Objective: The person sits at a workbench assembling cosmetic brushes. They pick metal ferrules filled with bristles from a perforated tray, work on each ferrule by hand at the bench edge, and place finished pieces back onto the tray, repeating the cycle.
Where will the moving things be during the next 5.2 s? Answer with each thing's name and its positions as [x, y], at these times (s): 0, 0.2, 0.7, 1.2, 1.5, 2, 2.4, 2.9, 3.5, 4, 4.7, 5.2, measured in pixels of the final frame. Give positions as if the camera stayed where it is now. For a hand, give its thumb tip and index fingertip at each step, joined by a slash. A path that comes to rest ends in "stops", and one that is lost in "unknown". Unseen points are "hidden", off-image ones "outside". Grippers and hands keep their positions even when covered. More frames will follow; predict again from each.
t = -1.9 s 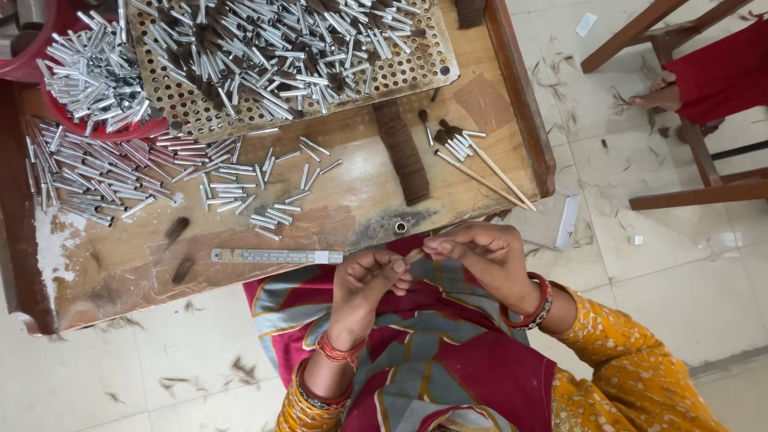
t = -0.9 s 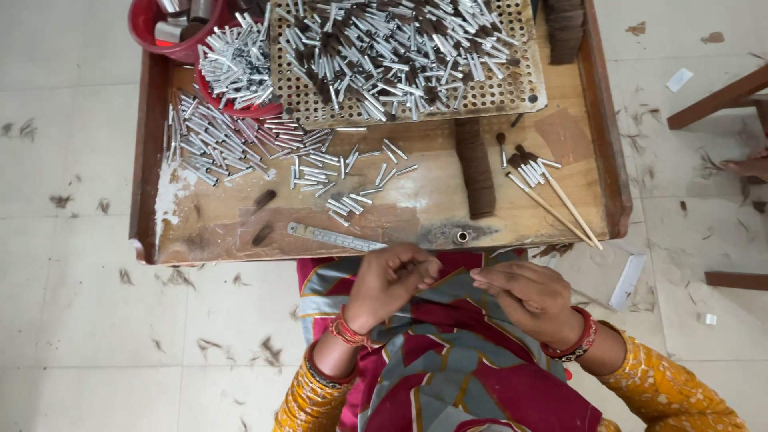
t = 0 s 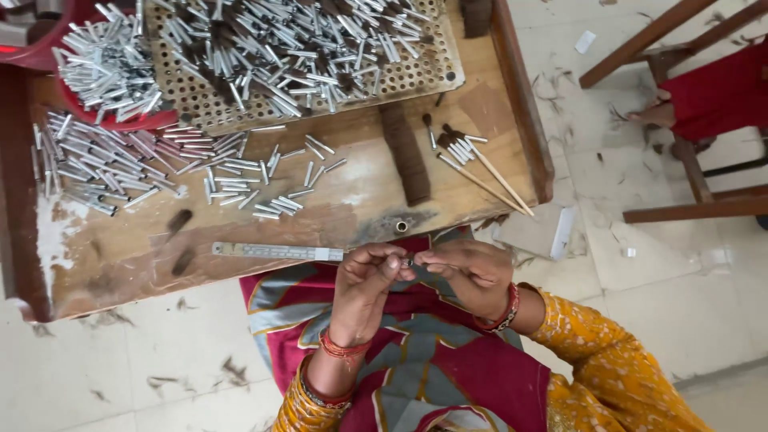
silver metal ferrule: [402, 263] [408, 268] [409, 271] [404, 267] [405, 261] [403, 268] [402, 264] [407, 266] hidden hidden [410, 250] [365, 238]
left hand: [396, 263]/[399, 254] [398, 262]/[398, 259] [398, 266]/[398, 263] [390, 263]/[390, 259] [392, 261]/[390, 255] [392, 264]/[391, 258] [392, 265]/[387, 256] [394, 264]/[394, 260] [332, 257]/[335, 255] unknown
right hand: [439, 264]/[432, 255] [434, 268]/[428, 257] [428, 274]/[427, 262] [421, 273]/[416, 261] [423, 268]/[413, 254] [421, 280]/[408, 260] [423, 283]/[415, 252] [426, 279]/[417, 255] [422, 284]/[428, 250] [428, 273]/[439, 238] [447, 266]/[449, 251] [472, 188]/[472, 171]

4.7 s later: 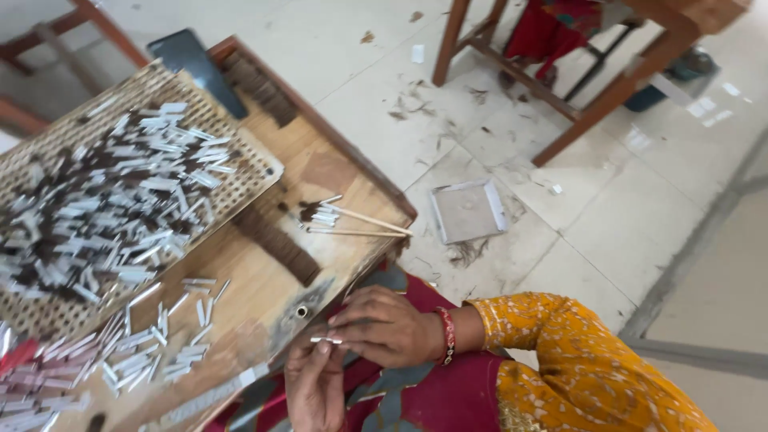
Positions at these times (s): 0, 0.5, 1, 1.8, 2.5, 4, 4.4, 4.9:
wooden stick with metal tip: [353, 233] [345, 241] [350, 327] [348, 263] [339, 248] stops
brown bristle tuft: hidden hidden hidden [292, 331] [315, 344] [275, 372] [276, 373] [271, 381]
silver metal ferrule: [325, 340] [277, 358] [285, 342] [285, 346] [313, 352] [289, 364] [289, 364] [285, 373]
left hand: [317, 348]/[316, 335] [276, 364]/[272, 356] [281, 350]/[278, 344] [299, 345]/[289, 337] [336, 350]/[326, 346] [260, 397]/[241, 388] [260, 401]/[243, 386] [269, 395]/[243, 392]
right hand: [348, 344]/[336, 333] [349, 252]/[338, 238] [364, 324]/[324, 328] [349, 269]/[329, 260] [317, 344]/[317, 339] [301, 368]/[285, 366] [302, 370]/[284, 370] [296, 379]/[278, 377]

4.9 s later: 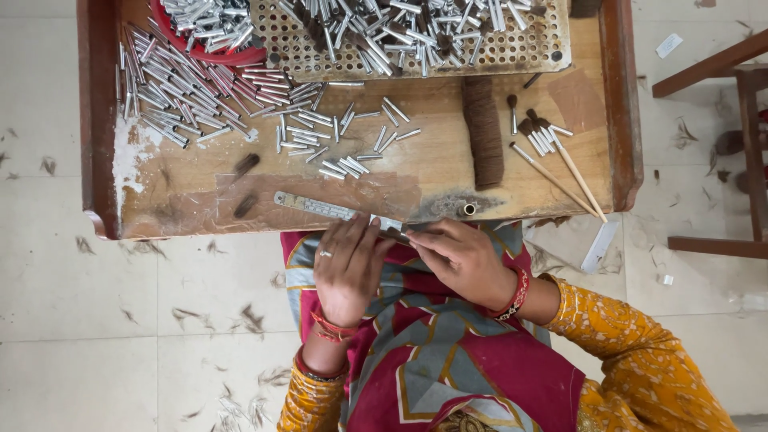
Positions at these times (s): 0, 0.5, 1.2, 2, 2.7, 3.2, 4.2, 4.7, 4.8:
brown bristle tuft: [398, 233] [440, 244] [485, 245] [543, 147] stops
silver metal ferrule: [410, 236] [425, 246] hidden hidden [553, 158] stops
brown bristle tuft: hidden hidden hidden [485, 190] [484, 189] [480, 209] [471, 248] [421, 249] [422, 242]
left hand: [389, 241]/[380, 222] [423, 258]/[420, 244] [466, 255]/[465, 247] [471, 186]/[478, 176] [476, 200]/[473, 179] [478, 182]/[470, 166] [465, 252]/[463, 252] [451, 247]/[452, 248] [446, 232]/[442, 230]
right hand: [417, 248]/[409, 235] [450, 252]/[458, 242] [484, 240]/[487, 238] [510, 218]/[493, 201] [492, 217]/[491, 208] [490, 223]/[490, 207] [485, 269]/[484, 239] [496, 249]/[492, 239] [495, 239]/[491, 230]

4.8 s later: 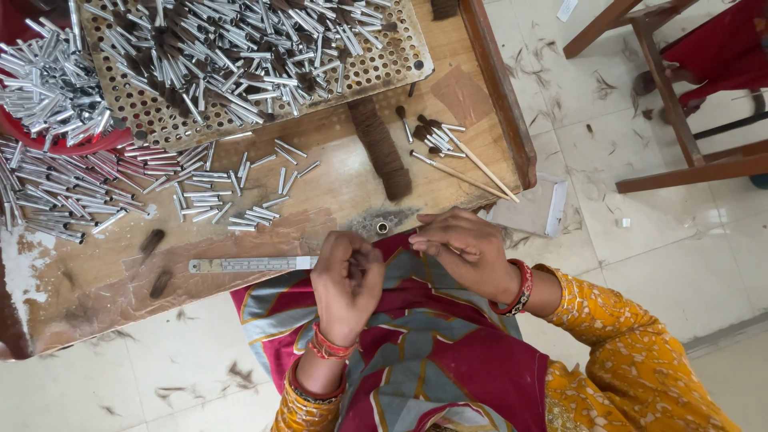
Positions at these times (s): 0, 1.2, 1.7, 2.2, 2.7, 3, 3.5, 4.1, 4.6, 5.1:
small brass shaping cup: [382, 227] [395, 235] [392, 239] [405, 227] [398, 225] stops
brown bristle tuft: [356, 266] [388, 238] [391, 238] [404, 225] [397, 224] stops
silver metal ferrule: [308, 169] [308, 169] [308, 169] [308, 169] [314, 178] [317, 184] [324, 188] stops
left hand: [378, 251]/[374, 249] [390, 246]/[372, 219] [389, 250]/[368, 214] [335, 191]/[330, 176] [329, 188]/[330, 169] [310, 202]/[308, 196] [394, 244]/[377, 229] [402, 236]/[385, 221] [389, 235]/[382, 222] [395, 237]/[382, 225]
right hand: [423, 248]/[416, 241] [408, 256]/[395, 222] [406, 262]/[394, 216] [405, 237]/[400, 220] [403, 238]/[394, 221] [403, 240]/[395, 222] [402, 236]/[396, 219] [409, 237]/[398, 220] [399, 242]/[388, 213] [399, 226]/[397, 220]

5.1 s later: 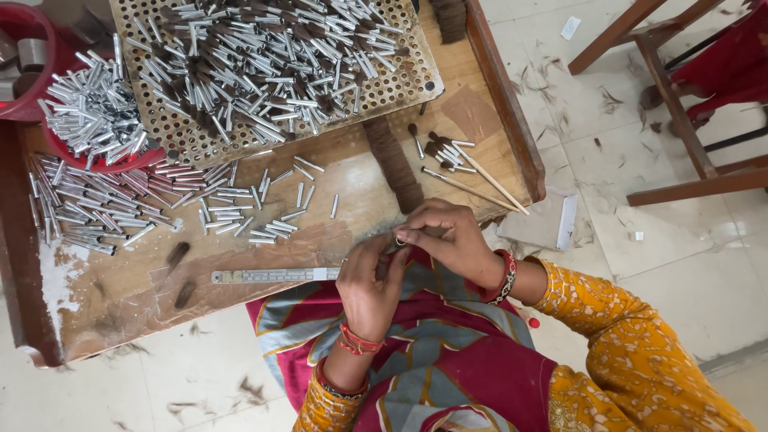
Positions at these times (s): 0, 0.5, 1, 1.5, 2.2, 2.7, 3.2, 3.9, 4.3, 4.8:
brown bristle tuft: [401, 238] [404, 262] [410, 262] [402, 275] [414, 265] [409, 274] [410, 276] [408, 270] [410, 272] [413, 275]
silver metal ferrule: [335, 205] [335, 205] [335, 205] [335, 205] [332, 210] [397, 273] [402, 274] [397, 268] [399, 270] [400, 274]
left hand: [400, 250]/[388, 239] [395, 267]/[410, 268] [394, 271]/[401, 270] [402, 281]/[407, 276] [336, 213]/[326, 206] [390, 267]/[389, 259] [392, 269]/[394, 266] [390, 266]/[388, 263] [393, 270]/[390, 267] [396, 273]/[392, 266]
right hand: [404, 240]/[402, 234] [418, 264]/[411, 257] [431, 256]/[422, 251] [422, 289]/[409, 272] [428, 269]/[419, 260] [425, 276]/[420, 266] [422, 276]/[417, 267] [422, 275]/[408, 259] [421, 282]/[406, 258] [425, 284]/[413, 266]

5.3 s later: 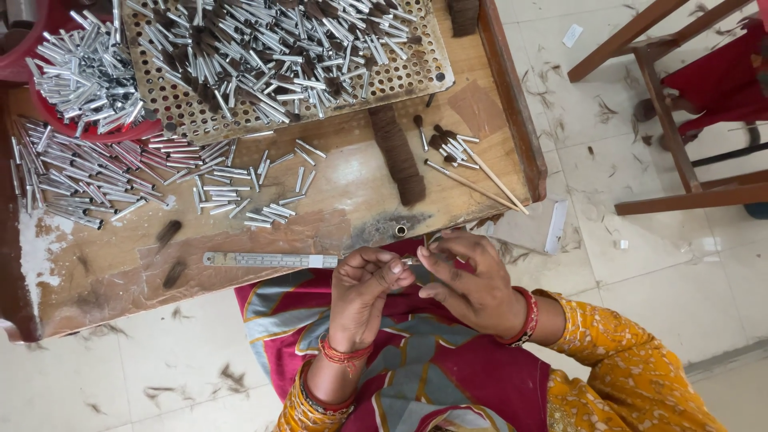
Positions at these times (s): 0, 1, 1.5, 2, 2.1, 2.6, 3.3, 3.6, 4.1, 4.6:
wooden stick with metal tip: [469, 185] [469, 187] [438, 245] [460, 215] [464, 190] [465, 181] stops
brown bristle tuft: [419, 259] hidden hidden [373, 218] [384, 222] [399, 242] [399, 244] [391, 266] [343, 259] [335, 257]
silver metal ferrule: [407, 262] [372, 237] [374, 233] [357, 229] [367, 234] [390, 247] [396, 252] [394, 263] [349, 263] [341, 259]
left hand: [394, 265]/[392, 259] [367, 241]/[368, 231] [371, 236]/[371, 226] [376, 239]/[371, 226] [382, 242]/[377, 229] [405, 252]/[397, 246] [403, 261]/[390, 247] [384, 275]/[372, 268] [320, 274]/[311, 255] [319, 272]/[311, 254]
right hand: [422, 291]/[422, 257] [465, 201]/[459, 180] [445, 254]/[424, 239] [457, 221]/[445, 204] [461, 195]/[458, 183] [409, 247]/[406, 237] [405, 256]/[407, 245] [401, 273]/[400, 263] [370, 268]/[356, 258] [362, 268]/[349, 258]

